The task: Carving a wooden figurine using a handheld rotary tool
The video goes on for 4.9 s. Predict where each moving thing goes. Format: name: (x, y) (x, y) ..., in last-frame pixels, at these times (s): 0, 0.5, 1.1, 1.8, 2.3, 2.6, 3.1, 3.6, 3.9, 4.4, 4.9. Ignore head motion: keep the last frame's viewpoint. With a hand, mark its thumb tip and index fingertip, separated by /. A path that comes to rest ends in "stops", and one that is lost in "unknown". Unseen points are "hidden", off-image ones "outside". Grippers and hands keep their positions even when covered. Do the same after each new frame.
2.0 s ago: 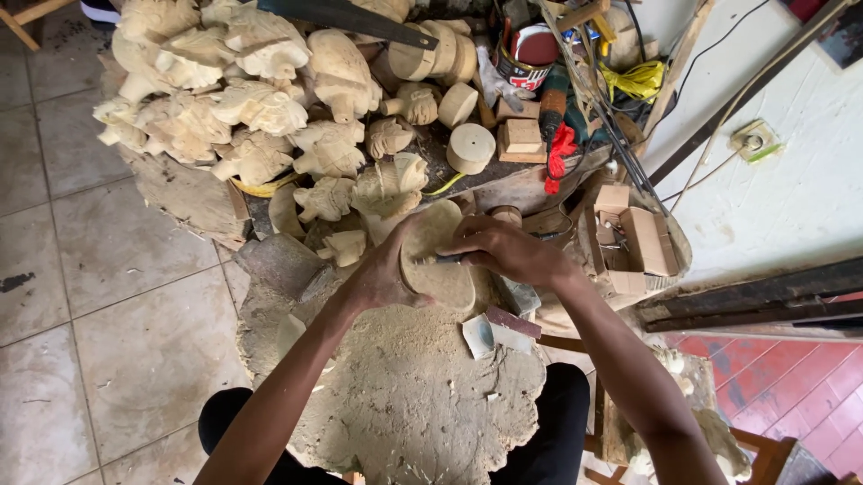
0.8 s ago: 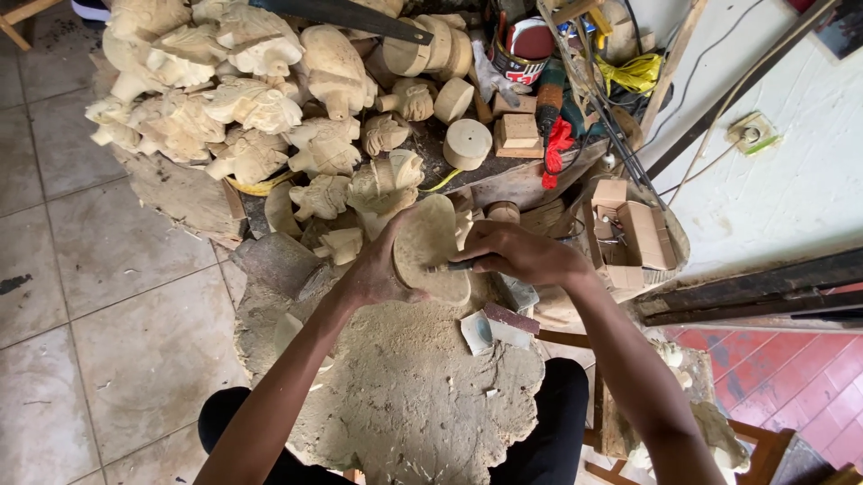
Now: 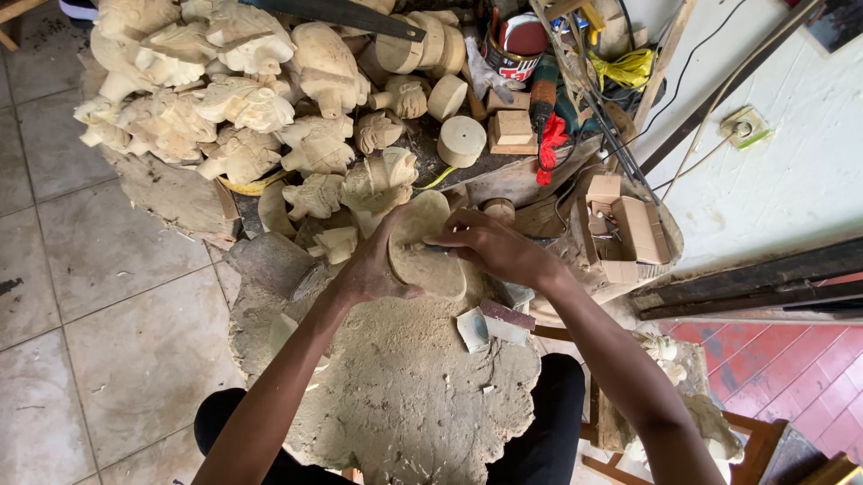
corded handheld rotary tool: (445, 247) (434, 248) (435, 261) (445, 265) (452, 245) (449, 252) (453, 250) (454, 257) (454, 259) (446, 261) (437, 262)
left hand: (429, 297)/(411, 200) (428, 297)/(410, 202) (427, 305)/(414, 209) (423, 298)/(407, 199) (396, 250)/(410, 205) (395, 228)/(406, 211) (390, 222)/(402, 209) (393, 218)/(409, 202) stops
right hand: (451, 259)/(429, 245) (444, 256)/(415, 245) (441, 267)/(412, 260) (453, 270)/(427, 262) (451, 256)/(430, 231) (451, 263)/(430, 238) (448, 258)/(436, 255) (449, 265)/(440, 264) (450, 267)/(436, 265) (446, 265)/(429, 264) (440, 265)/(418, 265)

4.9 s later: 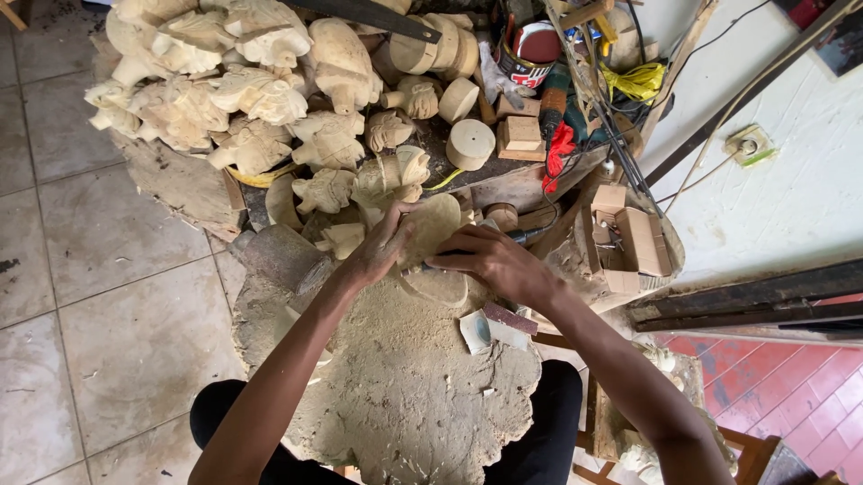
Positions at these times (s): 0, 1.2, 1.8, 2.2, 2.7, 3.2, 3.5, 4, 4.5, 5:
corded handheld rotary tool: (448, 261) (455, 269) (463, 265) (480, 255) (484, 261) (486, 265) (486, 273) (476, 274) (469, 279) (466, 279)
right hand: (451, 264)/(429, 264) (461, 274)/(439, 271) (469, 275)/(448, 267) (476, 265)/(467, 257) (477, 273)/(471, 263) (488, 279)/(476, 271) (485, 285)/(473, 278) (474, 281)/(457, 273) (471, 286)/(453, 279) (470, 286)/(447, 278)

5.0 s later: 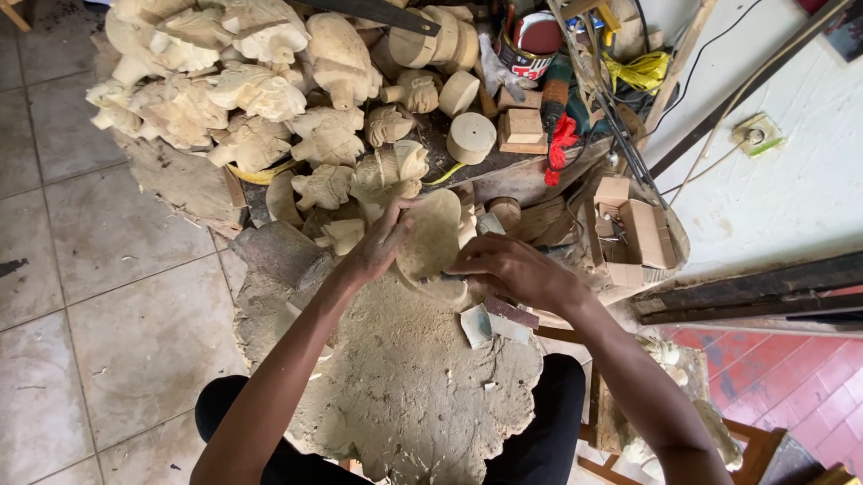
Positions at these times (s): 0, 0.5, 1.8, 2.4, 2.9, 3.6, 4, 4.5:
corded handheld rotary tool: (464, 273) (470, 283) (479, 295) (492, 279) (480, 294) (489, 259) (485, 276) (487, 271)
left hand: (406, 207)/(419, 200) (407, 211)/(422, 199) (407, 213)/(424, 203) (396, 212)/(421, 193) (416, 215)/(427, 185) (428, 214)/(438, 187) (432, 210)/(443, 182) (429, 205)/(442, 178)
right hand: (468, 281)/(445, 273) (474, 287)/(449, 283) (482, 297)/(462, 290) (492, 291)/(483, 266) (483, 305)/(473, 290) (495, 268)/(482, 255) (491, 283)/(479, 272) (494, 283)/(483, 273)

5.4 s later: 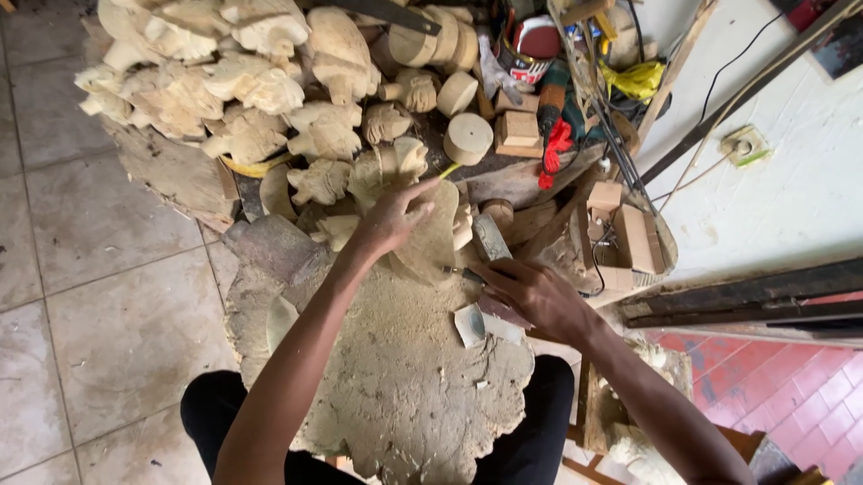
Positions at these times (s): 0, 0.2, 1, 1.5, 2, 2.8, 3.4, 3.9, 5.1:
wooden figurine with flat oval base: (426, 236) (428, 235) (431, 240) (433, 242) (432, 240) (434, 240) (436, 240) (437, 241) (407, 281)
corded handheld rotary tool: (481, 279) (482, 280) (481, 257) (486, 237) (480, 264) (456, 274) (467, 282) (474, 285) (490, 257)
left hand: (426, 206)/(440, 180) (428, 206)/(442, 179) (436, 211)/(452, 181) (433, 212)/(449, 183) (434, 216)/(449, 188) (444, 212)/(459, 189) (446, 212)/(459, 187) (443, 212)/(460, 189) (399, 262)/(397, 230)
right hand: (490, 287)/(480, 279) (485, 290)/(478, 278) (483, 270)/(471, 260) (487, 254)/(470, 235) (485, 283)/(470, 269) (462, 280)/(445, 271) (474, 288)/(456, 280) (477, 293)/(456, 284) (490, 268)/(483, 239)

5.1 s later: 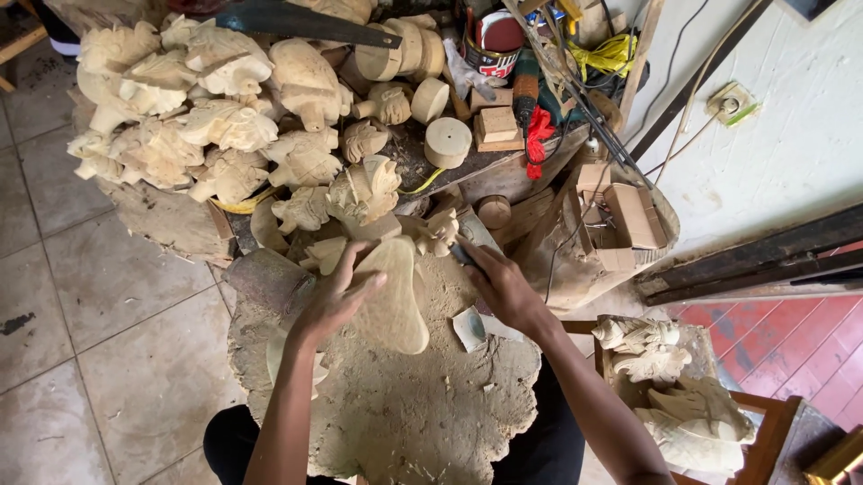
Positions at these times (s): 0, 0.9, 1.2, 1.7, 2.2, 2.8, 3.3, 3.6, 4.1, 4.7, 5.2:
wooden figurine with flat oval base: (391, 294) (412, 279) (414, 271) (409, 262) stops
corded handheld rotary tool: (467, 259) (460, 266) (466, 266) (447, 273) (437, 276) (444, 272) (438, 265) (439, 259) (436, 256) (434, 254) (429, 252)
left hand: (379, 277)/(375, 246) (424, 314)/(404, 235) (425, 318)/(415, 244) (429, 293)/(407, 237) (423, 293)/(405, 233) (422, 295)/(404, 235) (423, 294)/(405, 234) (421, 296)/(403, 235) (421, 294)/(400, 235) stops
right hand: (467, 270)/(457, 242) (464, 279)/(453, 256) (464, 277)/(452, 255) (450, 283)/(439, 264) (439, 285)/(428, 270) (441, 283)/(433, 269) (441, 276)/(428, 261) (441, 266)/(426, 251) (436, 262)/(420, 245) (436, 263)/(420, 247) (431, 263)/(413, 246)

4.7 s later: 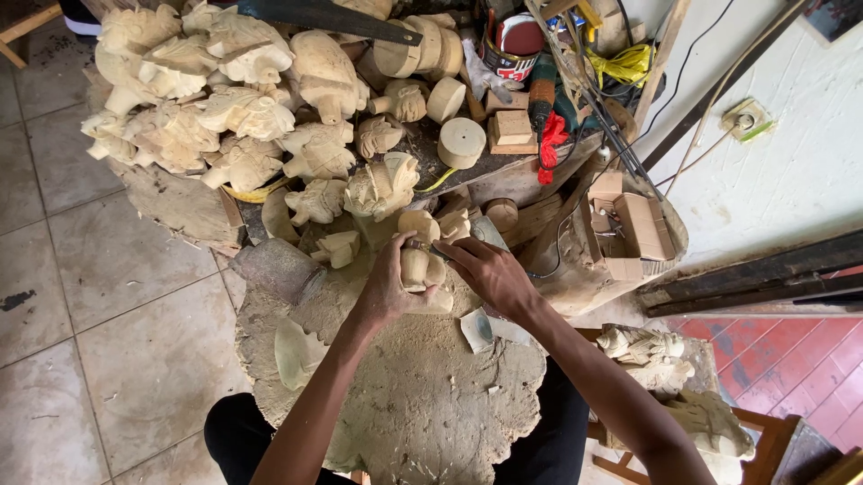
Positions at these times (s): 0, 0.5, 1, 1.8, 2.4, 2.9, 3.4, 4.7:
corded handheld rotary tool: (452, 255) (449, 253) (448, 247) (449, 242) (449, 244) (448, 241) (453, 255) (486, 259)
right hand: (453, 264)/(437, 247) (450, 264)/(432, 246) (453, 259)/(433, 247) (450, 250)/(436, 244) (452, 258)/(440, 249) (454, 253)/(441, 246) (458, 267)/(446, 256) (488, 268)/(476, 249)

